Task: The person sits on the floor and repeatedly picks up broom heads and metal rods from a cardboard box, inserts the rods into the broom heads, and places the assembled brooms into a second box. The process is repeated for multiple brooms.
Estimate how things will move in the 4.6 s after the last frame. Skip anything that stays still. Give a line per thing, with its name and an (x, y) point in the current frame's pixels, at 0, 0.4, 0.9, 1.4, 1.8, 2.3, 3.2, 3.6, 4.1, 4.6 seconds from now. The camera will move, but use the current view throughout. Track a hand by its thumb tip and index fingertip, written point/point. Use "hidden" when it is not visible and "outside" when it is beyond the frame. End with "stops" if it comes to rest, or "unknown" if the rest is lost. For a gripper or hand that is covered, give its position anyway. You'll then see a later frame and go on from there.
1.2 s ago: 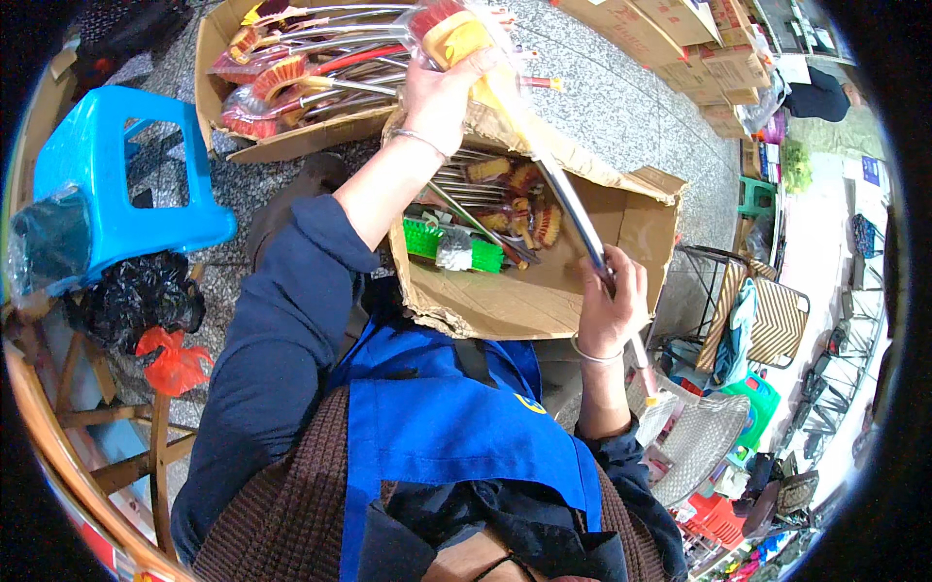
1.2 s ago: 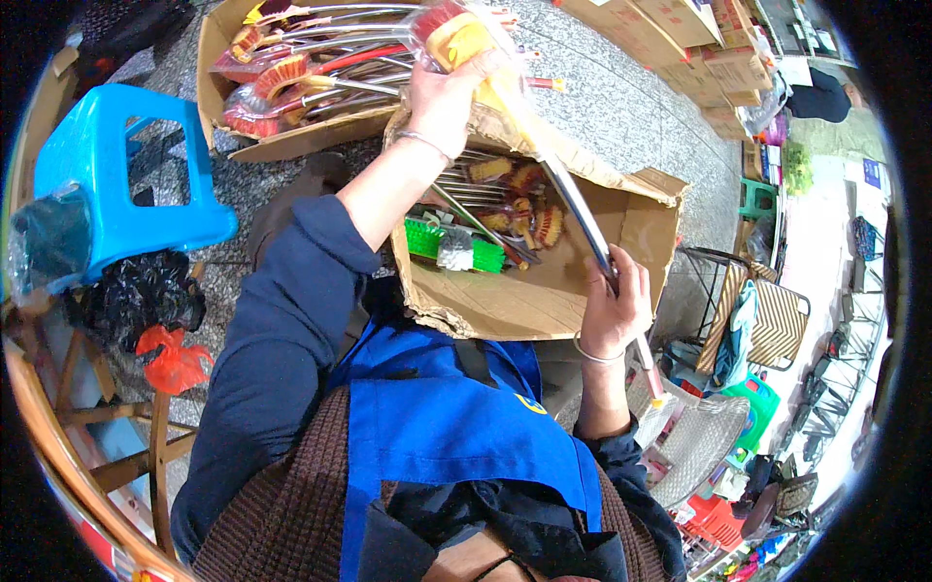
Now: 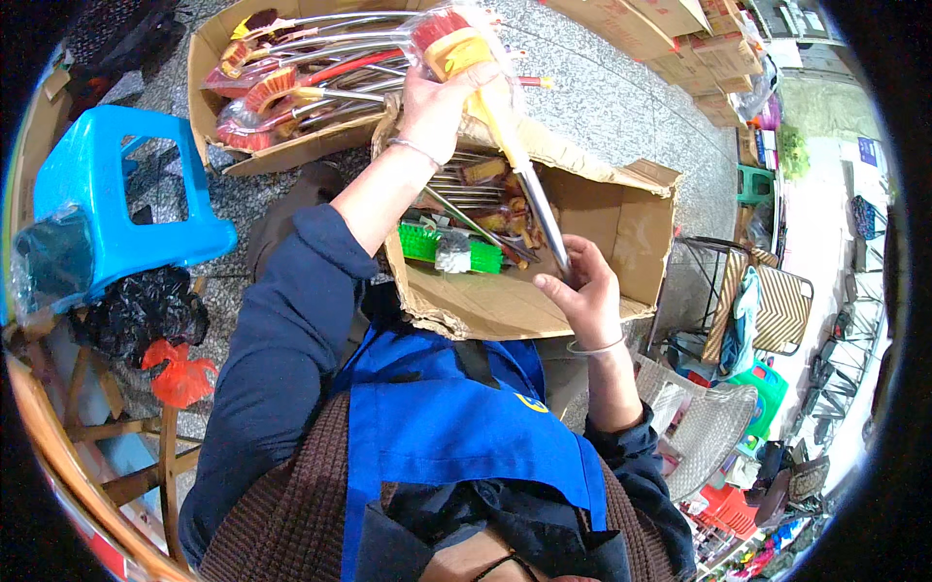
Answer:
plastic-wrapped red and yellow broom with metal handle: (515, 153) (514, 153) (531, 156) (514, 169) (521, 153) (509, 159) (604, 97) (456, 45) hidden hidden
left hand: (490, 69)/(475, 45) (494, 72)/(480, 45) (489, 66)/(465, 43) (496, 71)/(479, 41) (485, 65)/(457, 39) (501, 77)/(479, 37) (530, 116)/(513, 84) (493, 195)/(495, 170) (497, 157)/(500, 144) (489, 70)/(489, 68)
right hand: (548, 270)/(560, 244) (564, 259)/(554, 259) (583, 261)/(599, 247) (557, 279)/(532, 291) (575, 263)/(592, 260) (553, 282)/(537, 302) (626, 230)/(627, 232) (522, 78)/(538, 65) (522, 183)/(512, 167) (462, 210)/(464, 195)

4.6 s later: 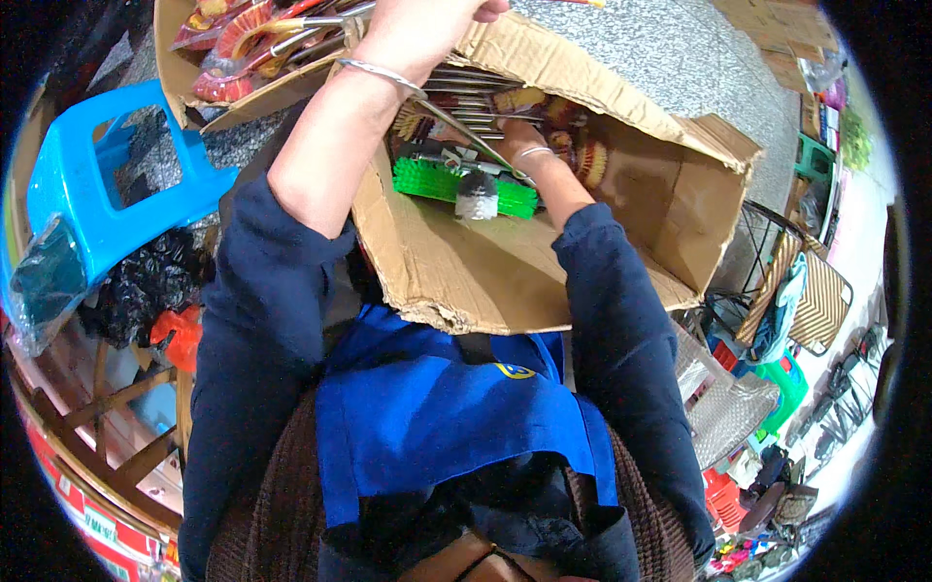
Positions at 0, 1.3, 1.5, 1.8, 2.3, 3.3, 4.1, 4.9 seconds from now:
pink brush with cream and dark bristles on a metal shaft: hidden (510, 157) (657, 97) (604, 35) (566, 15) (518, 14) (515, 26) outside
metal rod with white threaded tip and orange end: (473, 138) (557, 171) (685, 155) (620, 112) (670, 91) (637, 185) (607, 262) (728, 155)
left hand: outside outside (551, 43)/(568, 20) (593, 112)/(617, 46) outside outside outside (561, 55)/(561, 41)
right hand: (490, 145)/(495, 127) (532, 184)/(535, 156) (636, 138)/(635, 126) (576, 69)/(574, 65) (599, 62)/(614, 39) (614, 169)/(618, 183) (575, 273)/(587, 239) (697, 168)/(712, 145)

